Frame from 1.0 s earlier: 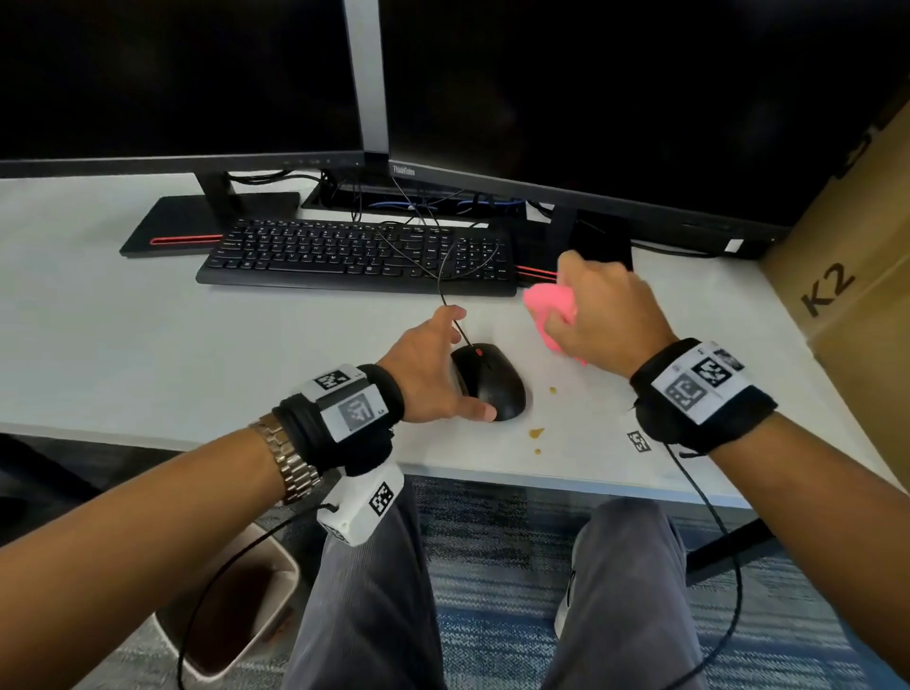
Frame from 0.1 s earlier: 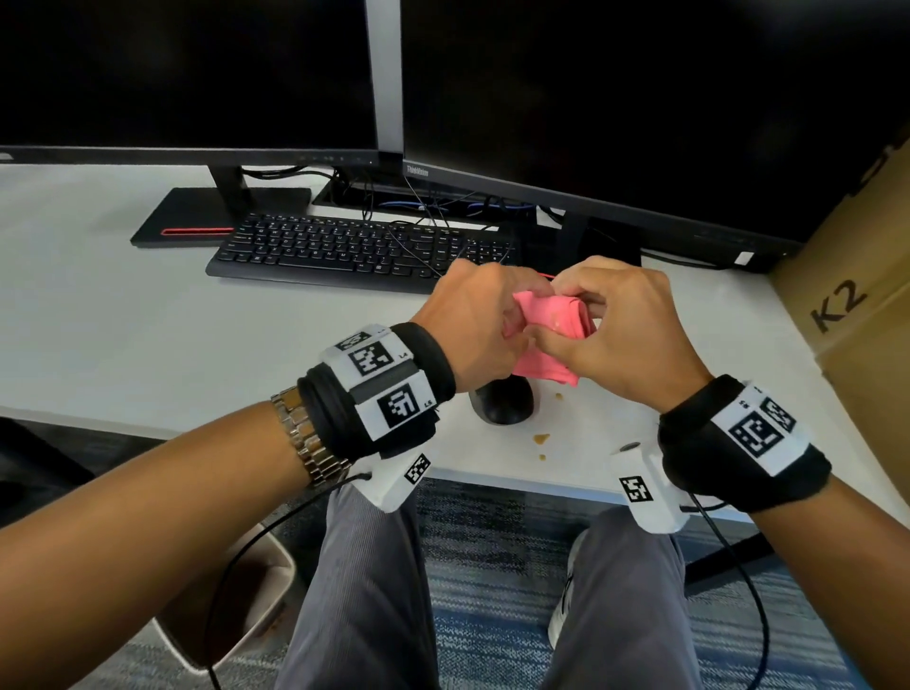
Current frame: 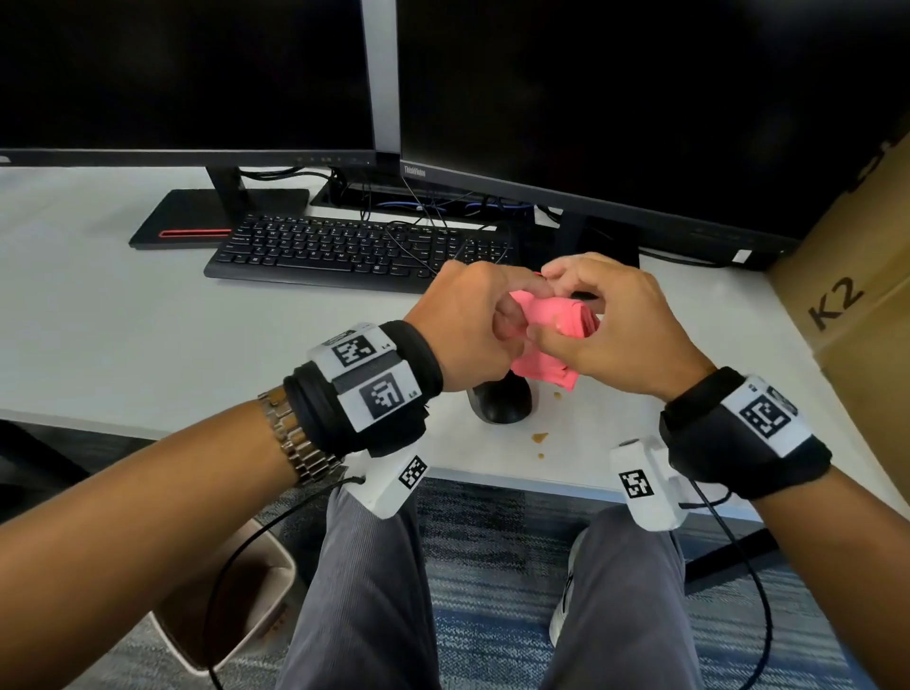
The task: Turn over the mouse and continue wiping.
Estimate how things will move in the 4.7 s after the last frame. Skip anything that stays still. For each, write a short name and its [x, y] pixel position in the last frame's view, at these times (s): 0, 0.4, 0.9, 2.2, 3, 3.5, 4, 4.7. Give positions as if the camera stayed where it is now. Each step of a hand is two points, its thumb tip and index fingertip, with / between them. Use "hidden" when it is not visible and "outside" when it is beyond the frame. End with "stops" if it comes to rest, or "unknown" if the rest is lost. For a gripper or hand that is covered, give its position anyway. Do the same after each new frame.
pink cloth: [550, 337] [568, 343] [548, 317] [513, 352] [531, 359] [523, 352] [518, 345] [526, 344]
left hand: [521, 339]/[555, 302] [484, 369]/[474, 322] [506, 356]/[499, 357] [508, 395]/[469, 321] [510, 399]/[472, 320] [508, 397]/[476, 321] [509, 397]/[477, 322] [507, 395]/[482, 326]
right hand: [528, 331]/[548, 311] [560, 349]/[590, 323] [541, 314]/[579, 303] [514, 370]/[531, 335] [535, 373]/[549, 330] [525, 371]/[538, 328] [517, 361]/[534, 319] [524, 364]/[542, 322]

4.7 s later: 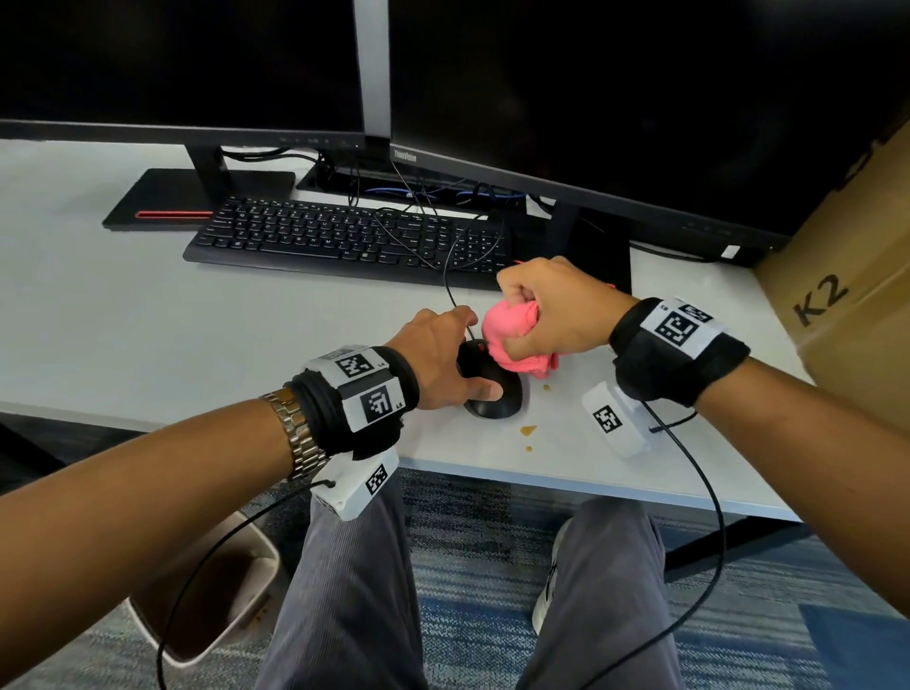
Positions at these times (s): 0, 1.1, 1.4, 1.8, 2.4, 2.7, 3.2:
pink cloth: [516, 336] [587, 329] [602, 321] [594, 306] [352, 304] [295, 338] [295, 348]
left hand: [496, 387]/[472, 317] [486, 381]/[468, 337] [495, 395]/[485, 336] [477, 361]/[470, 305] [326, 319]/[329, 299] [265, 347]/[240, 312] [275, 342]/[251, 312]
right hand: [514, 356]/[533, 314] [584, 317]/[591, 300] [605, 305]/[608, 292] [596, 283]/[590, 271] [358, 286]/[356, 283] [296, 316]/[321, 321] [299, 327]/[320, 327]

